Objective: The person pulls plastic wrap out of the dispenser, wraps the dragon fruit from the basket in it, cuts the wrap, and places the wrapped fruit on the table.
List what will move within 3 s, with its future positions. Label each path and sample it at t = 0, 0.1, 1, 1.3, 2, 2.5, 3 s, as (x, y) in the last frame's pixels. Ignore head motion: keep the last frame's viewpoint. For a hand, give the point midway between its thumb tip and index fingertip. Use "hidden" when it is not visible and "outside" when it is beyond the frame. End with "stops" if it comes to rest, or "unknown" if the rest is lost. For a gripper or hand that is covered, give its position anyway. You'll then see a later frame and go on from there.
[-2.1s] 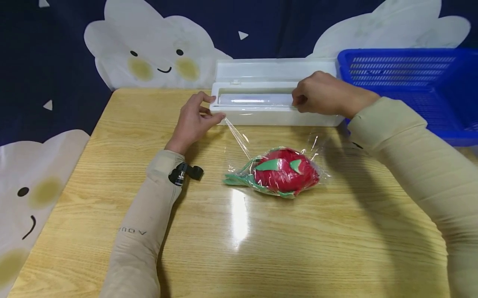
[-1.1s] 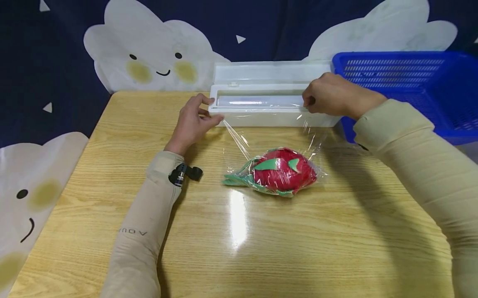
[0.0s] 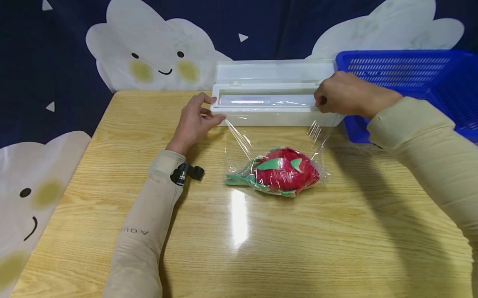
right hand: (322, 109) (324, 109) (336, 107) (336, 106) (337, 104) (339, 105) (341, 103)

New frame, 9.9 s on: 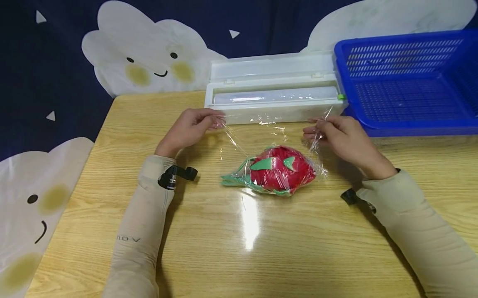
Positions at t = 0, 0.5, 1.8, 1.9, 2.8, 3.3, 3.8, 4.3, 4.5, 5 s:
sheet of clear plastic wrap: (271, 147) (272, 147) (274, 149) (274, 149) (275, 152) (276, 154) (277, 155) (280, 157) stops
left hand: (222, 116) (225, 119) (233, 118) (234, 118) (247, 127) (255, 135) (264, 142) (274, 151) (276, 156) (279, 167)
right hand: (314, 122) (313, 121) (311, 128) (311, 128) (304, 135) (299, 140) (300, 146) (295, 141) stops

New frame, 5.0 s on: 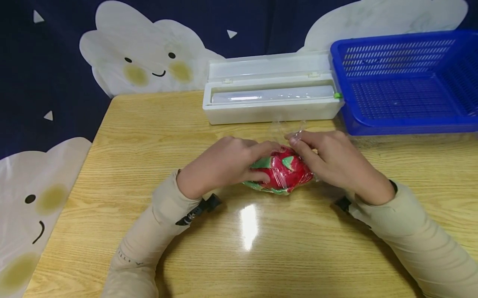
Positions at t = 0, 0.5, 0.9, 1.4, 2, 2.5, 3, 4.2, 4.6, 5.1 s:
right hand: (291, 141) (286, 145) (286, 150) (279, 154) (277, 159) (276, 159) (277, 159) (279, 162) (287, 149) (290, 127)

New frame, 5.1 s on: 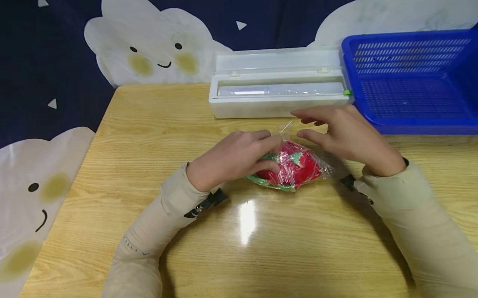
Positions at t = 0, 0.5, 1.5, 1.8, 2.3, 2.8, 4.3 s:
left hand: (279, 163) (278, 163) (279, 164) (282, 158) (287, 157) stops
right hand: (297, 124) (291, 129) (294, 145) (294, 149) (296, 153) (297, 150) (304, 157)

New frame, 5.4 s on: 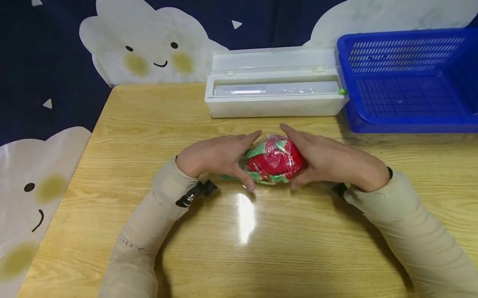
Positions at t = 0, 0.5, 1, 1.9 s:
left hand: (261, 159) (243, 169) (240, 167) (231, 166)
right hand: (287, 156) (303, 160) (311, 162) (320, 168)

